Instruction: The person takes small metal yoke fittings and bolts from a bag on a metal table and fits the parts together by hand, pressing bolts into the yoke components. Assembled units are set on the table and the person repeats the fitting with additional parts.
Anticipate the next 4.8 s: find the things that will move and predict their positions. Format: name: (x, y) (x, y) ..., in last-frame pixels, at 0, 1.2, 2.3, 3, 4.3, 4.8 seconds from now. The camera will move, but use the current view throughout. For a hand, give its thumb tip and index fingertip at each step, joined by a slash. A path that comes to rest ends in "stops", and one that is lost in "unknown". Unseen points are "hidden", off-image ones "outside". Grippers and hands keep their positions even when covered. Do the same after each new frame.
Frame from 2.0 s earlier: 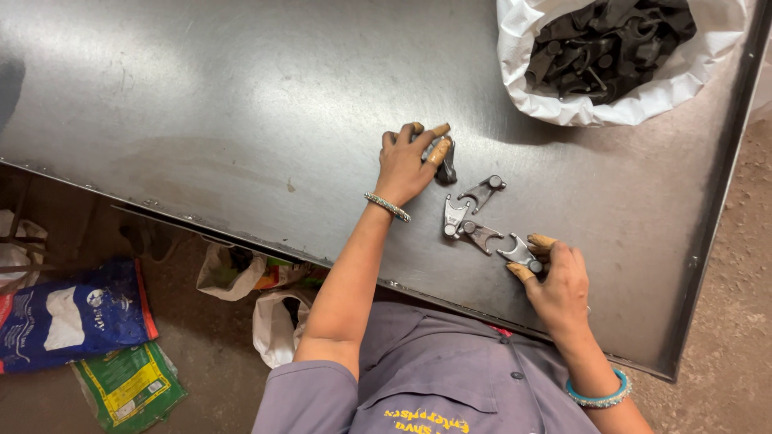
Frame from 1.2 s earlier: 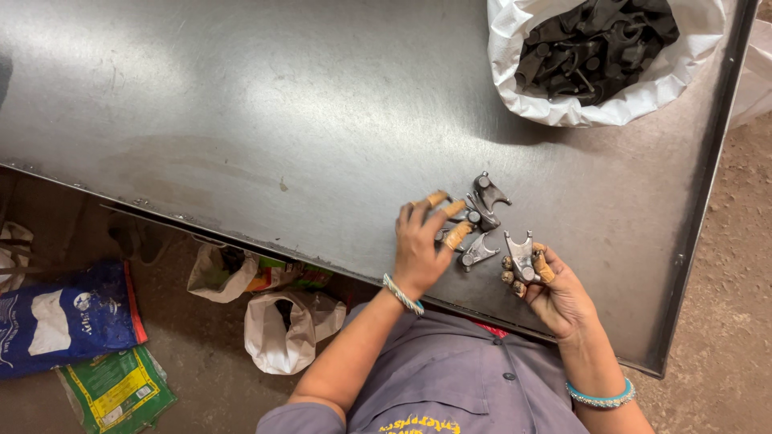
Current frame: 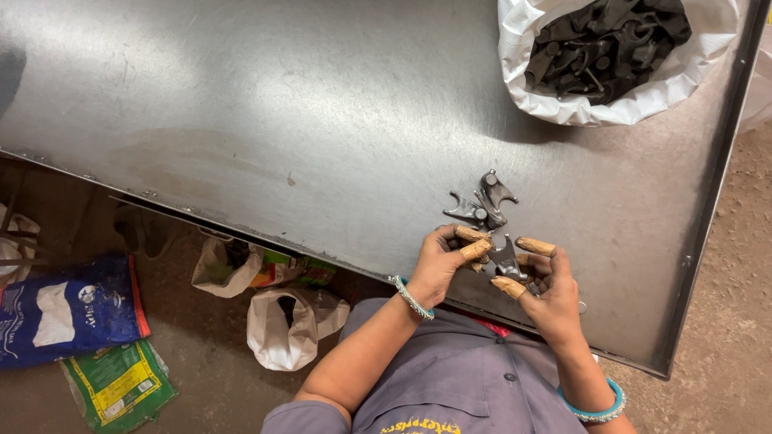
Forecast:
metal yoke fitting: hidden (472, 253) (512, 258) hidden hidden hidden
metal yoke fitting: hidden (445, 234) hidden (484, 256) (490, 253) (490, 253)
metal yoke fitting: (491, 211) (491, 211) (491, 211) (491, 211) (517, 256) (522, 256)
left hand: (481, 244)/(481, 235) (441, 249)/(439, 216) (490, 264)/(495, 245) (461, 247)/(458, 238) (473, 247)/(470, 228) (494, 258)/(499, 233)
right hand: (502, 280)/(527, 245) (467, 286)/(480, 267) (539, 260)/(517, 261) (544, 231)/(546, 213) (508, 271)/(536, 251) (547, 257)/(530, 260)

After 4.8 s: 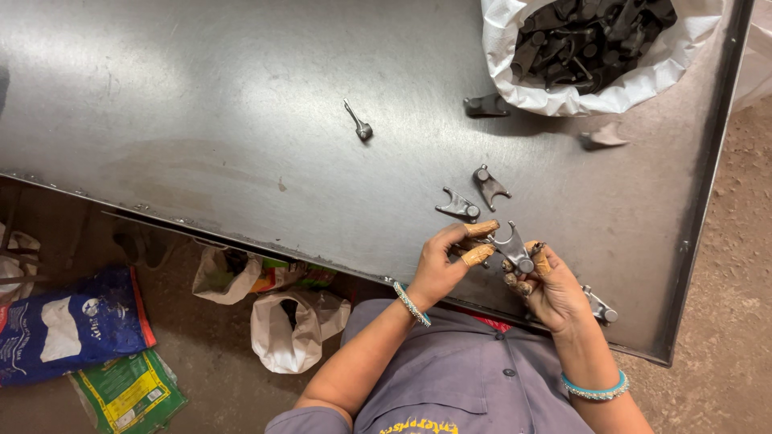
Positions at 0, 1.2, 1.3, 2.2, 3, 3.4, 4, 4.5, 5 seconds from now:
metal yoke fitting: (515, 250) (535, 296) (535, 296) (535, 296) (535, 296) (535, 296) (535, 296) hidden hidden
metal yoke fitting: (486, 106) (486, 106) (495, 104) (487, 178) (472, 198) stops
metal yoke fitting: (602, 137) (628, 142) (622, 146) (550, 187) (516, 250) (505, 264) (502, 265) (509, 253) (514, 268)
left hand: (486, 252)/(491, 227) (507, 164)/(486, 109) (512, 154)/(491, 99) (478, 199)/(480, 184) (483, 238)/(481, 211) (494, 243)/(496, 208) (471, 215)/(487, 212) (484, 238)/(491, 231) (498, 248)/(496, 243)
right hand: (541, 249)/(525, 252) (586, 157)/(637, 129) (580, 161)/(624, 141) (551, 202)/(571, 186) (513, 268)/(544, 236) (503, 281)/(532, 251) (521, 280)/(533, 251) (527, 262)/(513, 251) (540, 264)/(532, 258)

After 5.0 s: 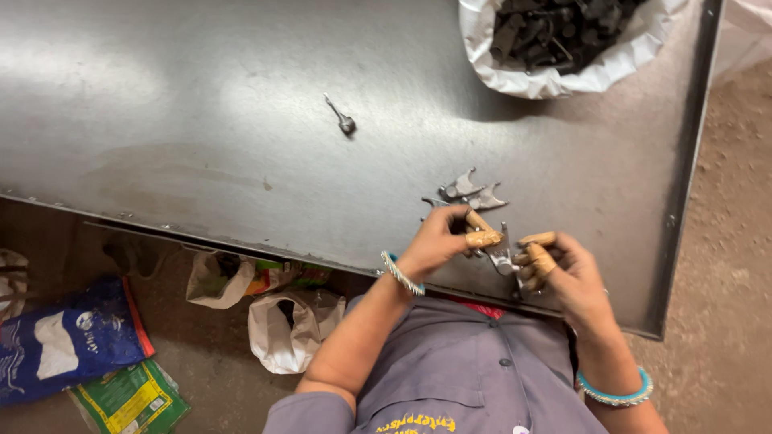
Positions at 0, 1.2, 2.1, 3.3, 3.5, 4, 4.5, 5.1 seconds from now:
metal yoke fitting: (484, 199) (484, 199) (484, 199) (494, 201) (509, 219) (514, 228) (509, 238) hidden
metal yoke fitting: hidden hidden (425, 223) (445, 241) (445, 242) (438, 239) (436, 236) (431, 241)
left hand: (490, 236)/(487, 232) (462, 242)/(458, 220) (465, 247)/(470, 244) (460, 249)/(450, 228) (458, 246)/(447, 226) (448, 244)/(440, 223) (443, 238)/(433, 218) (460, 85)/(433, 20)
right hand: (533, 250)/(525, 245) (509, 274)/(532, 252) (523, 260)/(517, 241) (477, 239)/(490, 205) (488, 243)/(510, 232) (539, 241)/(532, 221) (531, 230)/(516, 232) (513, 119)/(564, 92)

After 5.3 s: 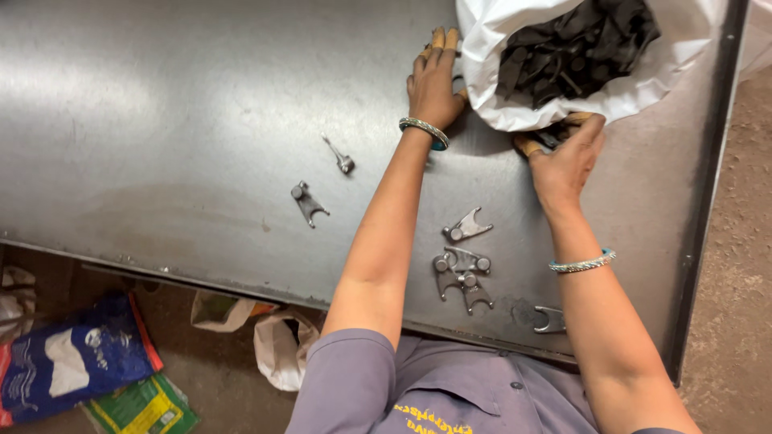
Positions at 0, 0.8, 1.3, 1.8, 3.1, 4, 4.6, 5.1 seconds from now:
metal yoke fitting: (468, 259) (468, 259) (468, 259) (468, 259) (517, 281) (492, 277) (500, 284) (579, 200)
metal yoke fitting: (457, 70) (454, 215) (441, 219) stops
metal yoke fitting: (551, 135) (539, 265) (534, 267) (513, 294) hidden hidden hidden hidden
left hand: (471, 89)/(455, 19) (460, 237)/(460, 200) (451, 289)/(426, 240) (462, 321)/(437, 253) (473, 298)/(446, 240) (467, 281)/(470, 276) (460, 279)/(463, 275) (435, 275)/(427, 275)
right hand: (523, 139)/(575, 120) (530, 276)/(558, 244) (536, 277)/(552, 252) (525, 288)/(516, 272) (531, 297)/(539, 279) (510, 304)/(510, 273) (527, 283)/(506, 285) (580, 275)/(574, 239)

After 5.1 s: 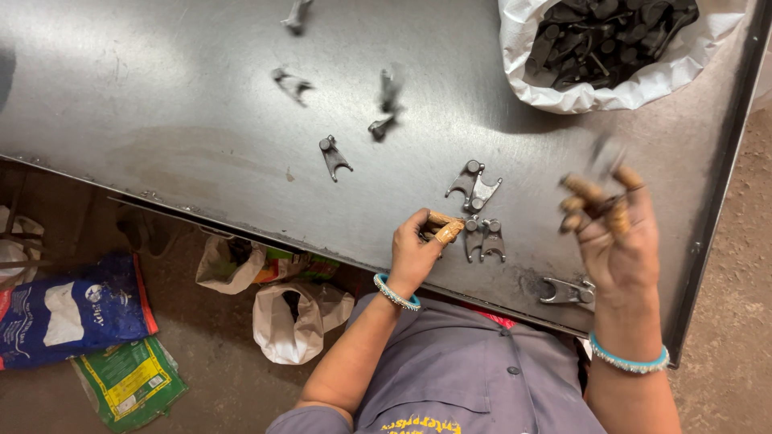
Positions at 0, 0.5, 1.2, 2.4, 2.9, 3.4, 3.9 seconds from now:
metal yoke fitting: (492, 240) (488, 253) (432, 259) hidden hidden hidden hidden
metal yoke fitting: (382, 125) (382, 125) (382, 125) (382, 125) (382, 125) (417, 169) (426, 185)
metal yoke fitting: (472, 239) (468, 232) hidden (445, 234) (461, 272) (459, 260) (457, 249)
metal yoke fitting: (334, 158) (334, 158) (334, 158) (334, 158) (334, 158) (355, 161) (353, 166)
metal yoke fitting: (296, 14) (296, 14) (296, 14) (296, 14) (296, 14) (296, 14) outside
left hand: (454, 227)/(445, 228) (464, 233)/(455, 226) (441, 226)/(439, 226) (321, 127)/(273, 74) (382, 146)/(364, 84) (422, 153)/(409, 125) (344, 26)/outside
right hand: (603, 215)/(599, 186) (494, 255)/(509, 237) (470, 253)/(479, 222) (457, 232)/(465, 202) (484, 276)/(496, 241) (478, 276)/(479, 249) (475, 270)/(482, 241)

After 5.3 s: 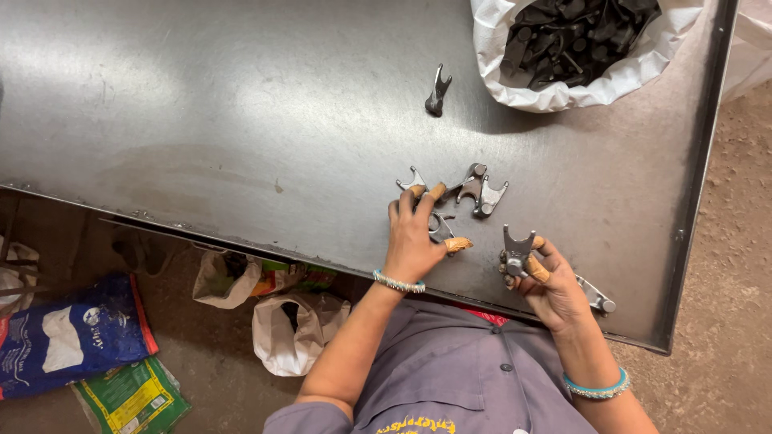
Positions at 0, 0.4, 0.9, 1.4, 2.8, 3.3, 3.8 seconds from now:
metal yoke fitting: (490, 199) (490, 199) (497, 198) (498, 231) hidden hidden hidden
metal yoke fitting: (517, 251) (497, 254) hidden hidden hidden hidden hidden
metal yoke fitting: (472, 183) (472, 183) (472, 183) (472, 183) (486, 222) (520, 242) (515, 228)
metal yoke fitting: (438, 93) (438, 93) (438, 93) (453, 115) (450, 172) stops
left hand: (459, 243)/(438, 188) (448, 228)/(427, 191) (453, 166)/(435, 129) (459, 138)/(457, 124) (437, 255)/(413, 188) (446, 253)/(432, 200) (447, 250)/(434, 198)
right hand: (529, 263)/(527, 242) (517, 264)/(506, 254) (482, 209)/(498, 177) (493, 245)/(511, 238) (471, 231)/(479, 210) (536, 244)/(540, 227) (518, 233)/(522, 216)

